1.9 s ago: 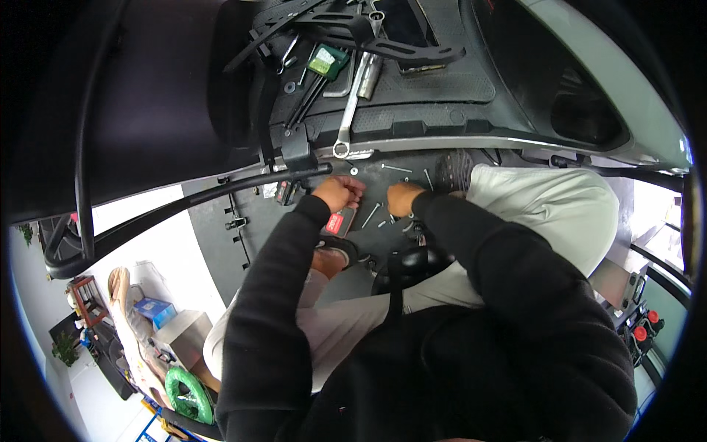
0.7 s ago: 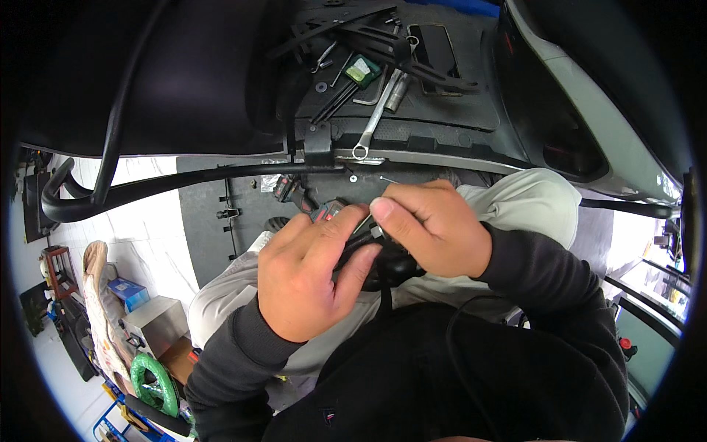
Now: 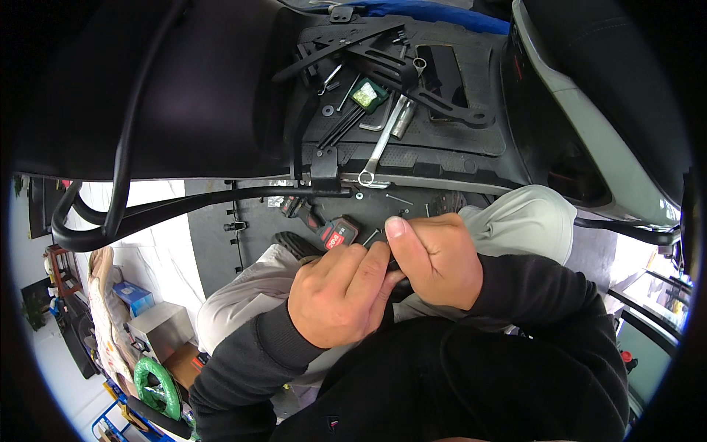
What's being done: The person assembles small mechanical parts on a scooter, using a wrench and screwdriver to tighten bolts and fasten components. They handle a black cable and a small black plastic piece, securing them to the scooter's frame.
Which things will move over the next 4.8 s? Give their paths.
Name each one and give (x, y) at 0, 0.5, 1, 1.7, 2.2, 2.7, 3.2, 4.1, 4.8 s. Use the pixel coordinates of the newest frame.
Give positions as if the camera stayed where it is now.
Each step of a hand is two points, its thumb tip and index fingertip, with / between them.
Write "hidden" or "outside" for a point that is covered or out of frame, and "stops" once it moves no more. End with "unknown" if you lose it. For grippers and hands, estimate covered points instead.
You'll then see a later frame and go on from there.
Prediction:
black threaded metal rod with nut: (391, 265) (387, 222) (384, 212) (376, 222) hidden hidden hidden hidden (404, 189)
left hand: (388, 274)/(386, 243) (391, 227)/(385, 237) (376, 212)/(378, 225) (369, 221)/(373, 238) (383, 212)/(380, 226) (378, 220)/(372, 228) (380, 212)/(376, 221) (383, 213)/(374, 214) (411, 207)/(405, 210)
right hand: (390, 229)/(393, 255) (392, 211)/(398, 211) (400, 213)/(384, 198) (427, 226)/(399, 197) (483, 427)/(467, 377) (499, 426)/(461, 388) (478, 424)/(463, 376) (512, 222)/(461, 175) (413, 172)/(434, 202)

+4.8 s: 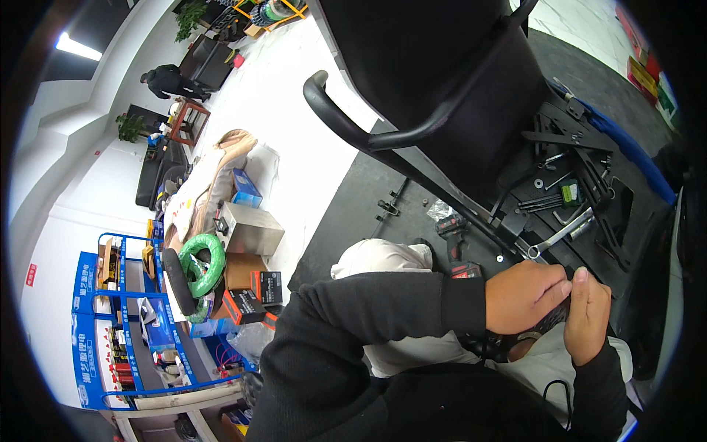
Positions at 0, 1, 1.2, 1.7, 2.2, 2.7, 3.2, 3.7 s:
black threaded metal rod with nut: (567, 278) (551, 293) (556, 291) (550, 290) (539, 293) (539, 288) (542, 292) (546, 292)
left hand: (565, 293)/(557, 293) (559, 296)/(560, 282) (560, 297)/(564, 280) (556, 302)/(558, 282) (553, 303)/(554, 285) (555, 280)/(549, 285) (559, 279)/(551, 272) (558, 276)/(553, 284)
right hand: (580, 272)/(573, 300) (580, 266)/(570, 289) (580, 267)/(571, 290) (578, 267)/(569, 288) (572, 271)/(561, 294) stops

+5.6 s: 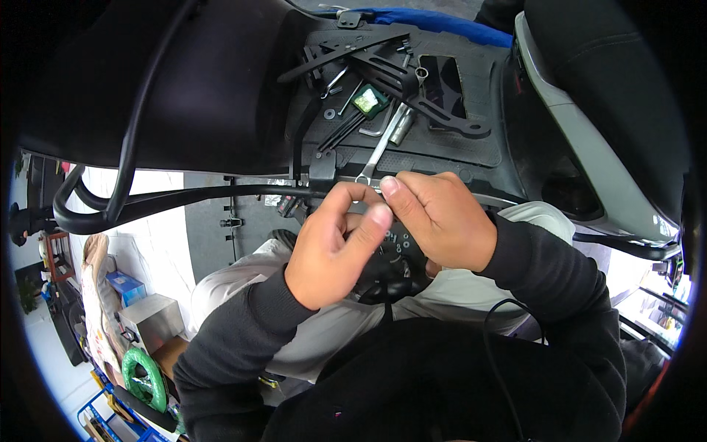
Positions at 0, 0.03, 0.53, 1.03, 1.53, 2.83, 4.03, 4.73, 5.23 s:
black threaded metal rod with nut: (356, 231) (361, 229) (366, 207) (367, 207) (370, 210) (374, 208) (374, 212) (371, 210) (370, 206)
left hand: (382, 210)/(377, 214) (384, 213)/(378, 216) (356, 192)/(364, 223) (360, 196)/(360, 223) (360, 198)/(356, 224) (367, 207)/(358, 225) (364, 205)/(356, 227) (362, 205)/(352, 226) (360, 201)/(350, 226)
right hand: (386, 189)/(403, 213) (385, 188)/(403, 212) (387, 200)/(380, 197) (387, 201)/(383, 193) (386, 213)/(374, 193) (387, 220)/(384, 202) (394, 217)/(381, 205) (395, 217)/(384, 207) (393, 207)/(387, 190)

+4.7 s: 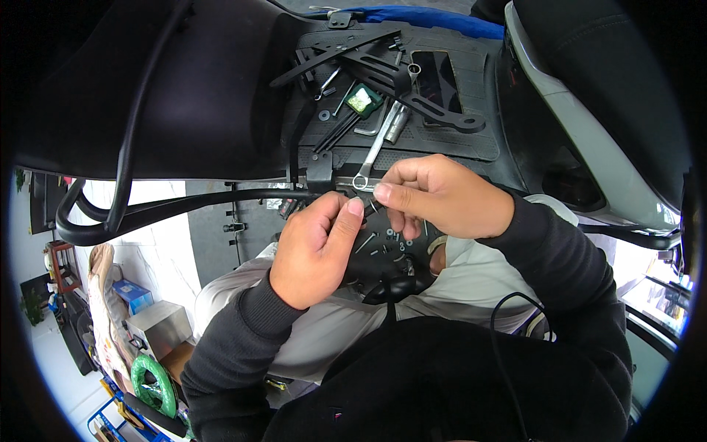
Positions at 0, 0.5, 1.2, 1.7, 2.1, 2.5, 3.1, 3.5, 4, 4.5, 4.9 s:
black threaded metal rod with nut: (367, 210) (366, 206) (359, 202) (352, 210) (349, 211) (342, 216) (352, 200) (353, 205) (357, 217) (363, 201) (352, 207)
left hand: (357, 205)/(349, 227) (354, 202)/(346, 227) (350, 201)/(345, 226) (369, 214)/(352, 201) (360, 210)/(351, 210) (363, 213)/(345, 186) (347, 190)/(348, 191) (361, 201)/(356, 193) (378, 224)/(364, 210) (353, 200)/(355, 210) (361, 212)/(354, 211)
right hand: (391, 216)/(380, 206) (388, 206)/(382, 190) (385, 201)/(376, 191) (382, 179)/(383, 194) (380, 185)/(378, 191) (377, 190)/(375, 193) (373, 200)/(373, 199) (377, 191)/(378, 193) (388, 193)/(387, 190) (380, 191)/(381, 190) (380, 186)/(380, 187)

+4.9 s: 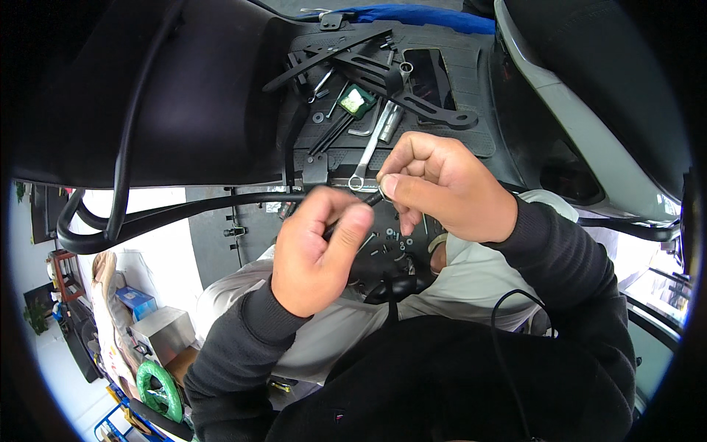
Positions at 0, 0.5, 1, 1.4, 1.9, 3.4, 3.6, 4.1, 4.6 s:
left hand: (366, 214)/(359, 213) (343, 221)/(343, 217) (304, 205)/(304, 210) (294, 199)/(296, 214) (299, 196)/(296, 215) (301, 201)/(298, 218) (299, 201)/(297, 218) stops
right hand: (385, 187)/(385, 189) (376, 200)/(372, 193) (342, 197)/(336, 188) (325, 198)/(319, 198) (302, 182)/(304, 182) (315, 191)/(311, 182) (318, 197)/(295, 172) (313, 183)/(306, 179) (313, 188)/(317, 196)

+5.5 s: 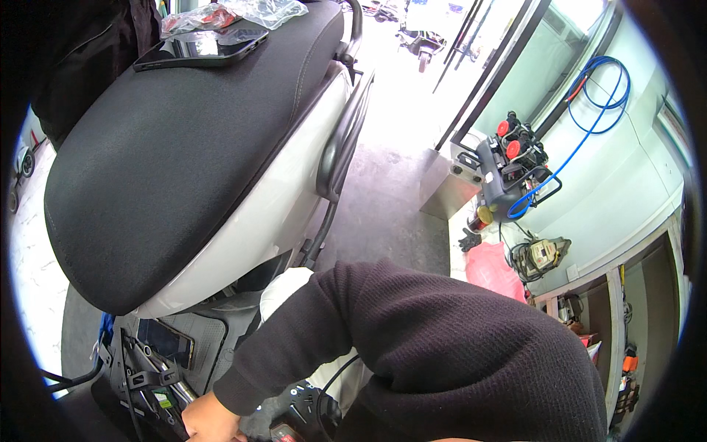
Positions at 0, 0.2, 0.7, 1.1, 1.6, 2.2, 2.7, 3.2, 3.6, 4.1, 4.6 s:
black threaded metal rod with nut: hidden hidden hidden hidden hidden hidden (223, 425) (221, 425) (205, 425) (215, 421) (215, 421)
left hand: outside outside outside outside outside outside (219, 441)/(223, 440) (216, 440)/(221, 440) stops
right hand: outside outside outside (191, 441)/outside outside (203, 439)/(201, 440) (207, 411)/(206, 409) (210, 415)/(197, 407) (203, 414)/(185, 404) (194, 398)/(225, 399) (204, 407)/(224, 407)

